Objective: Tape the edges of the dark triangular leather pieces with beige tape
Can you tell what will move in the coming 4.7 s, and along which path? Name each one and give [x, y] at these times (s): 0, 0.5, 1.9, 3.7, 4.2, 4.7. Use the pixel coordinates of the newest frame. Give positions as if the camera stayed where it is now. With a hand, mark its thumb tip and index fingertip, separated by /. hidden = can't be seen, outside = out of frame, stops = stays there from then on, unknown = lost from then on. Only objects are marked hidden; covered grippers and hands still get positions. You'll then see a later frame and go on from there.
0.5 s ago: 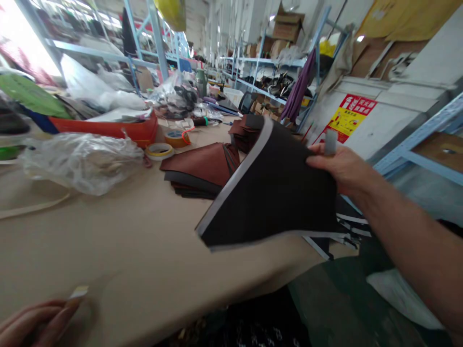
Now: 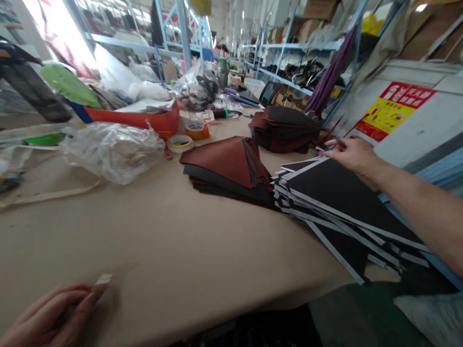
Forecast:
dark triangular leather piece: [340, 191] [338, 202] stops
dark triangular leather piece: [223, 160] [218, 160] [196, 248] stops
beige tape strip: hidden [101, 283] outside [169, 306] [170, 307] [184, 302]
small cutting blade: [340, 144] hidden hidden [290, 248] [286, 251] hidden
right hand: [317, 155]/[318, 154] [245, 181]/[245, 182] unknown

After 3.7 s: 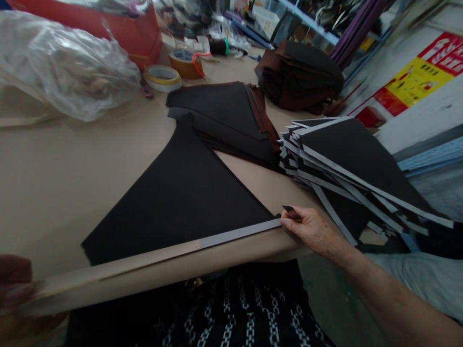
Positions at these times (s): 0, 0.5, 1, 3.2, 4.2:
beige tape strip: [152, 257] [155, 258] [170, 255] [21, 297] outside
small cutting blade: [290, 210] [285, 213] hidden hidden [103, 264]
right hand: [281, 221]/[285, 228] [281, 221]/[283, 227] [270, 224]/[269, 230] unknown

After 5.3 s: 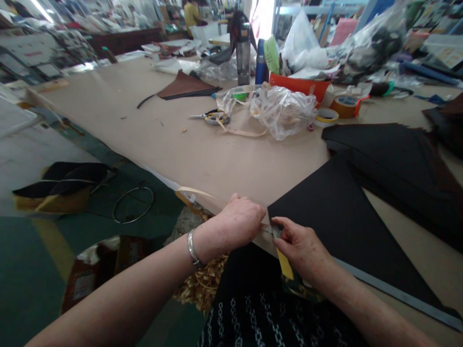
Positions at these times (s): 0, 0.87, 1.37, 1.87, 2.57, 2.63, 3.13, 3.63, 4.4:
dark triangular leather piece: [344, 220] [344, 220] [344, 220] [344, 220] [344, 220] [344, 220] [339, 226] [343, 256] [350, 257]
beige tape strip: [262, 226] [239, 199] [89, 97] [224, 238] [232, 248] [231, 249] [276, 240] [291, 232] [296, 226]
small cutting blade: [279, 241] [401, 213] hidden hidden [258, 249] [261, 244] [379, 197] [382, 279] hidden
left hand: [260, 223]/[256, 228] [234, 202]/[232, 215] [83, 72]/[83, 102] [226, 223]/[225, 244] [233, 239]/[234, 259] [234, 239]/[235, 259] [269, 235]/[265, 245] [291, 228]/[279, 235] [297, 223]/[284, 231]
right hand: [279, 239]/[271, 223] [391, 220]/[384, 218] unknown

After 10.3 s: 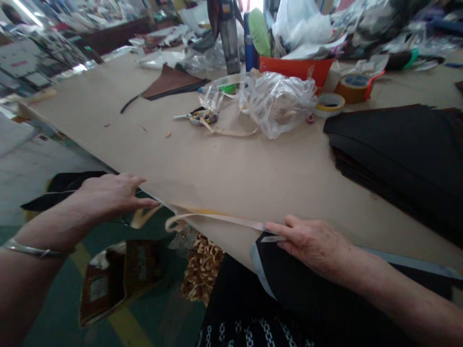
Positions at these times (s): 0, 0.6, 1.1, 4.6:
dark triangular leather piece: [405, 145] [405, 145] [405, 145] [418, 115]
beige tape strip: [217, 218] [260, 226] [262, 225] [244, 195]
small cutting blade: hidden [292, 229] [286, 248] outside
right hand: [285, 239]/[268, 228] [292, 225]/[280, 234] [279, 239]/[279, 222] outside

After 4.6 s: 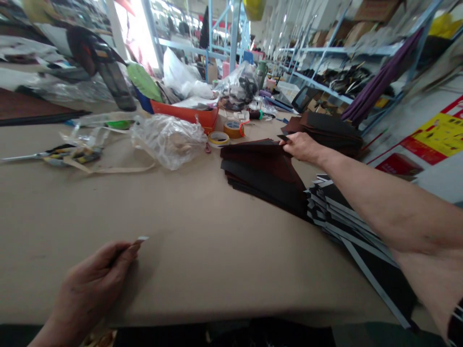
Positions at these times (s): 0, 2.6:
dark triangular leather piece: [257, 149] [233, 228]
beige tape strip: [140, 241] [232, 276]
small cutting blade: [284, 138] [316, 269]
right hand: [285, 149]/[278, 147] [314, 277]/[312, 275]

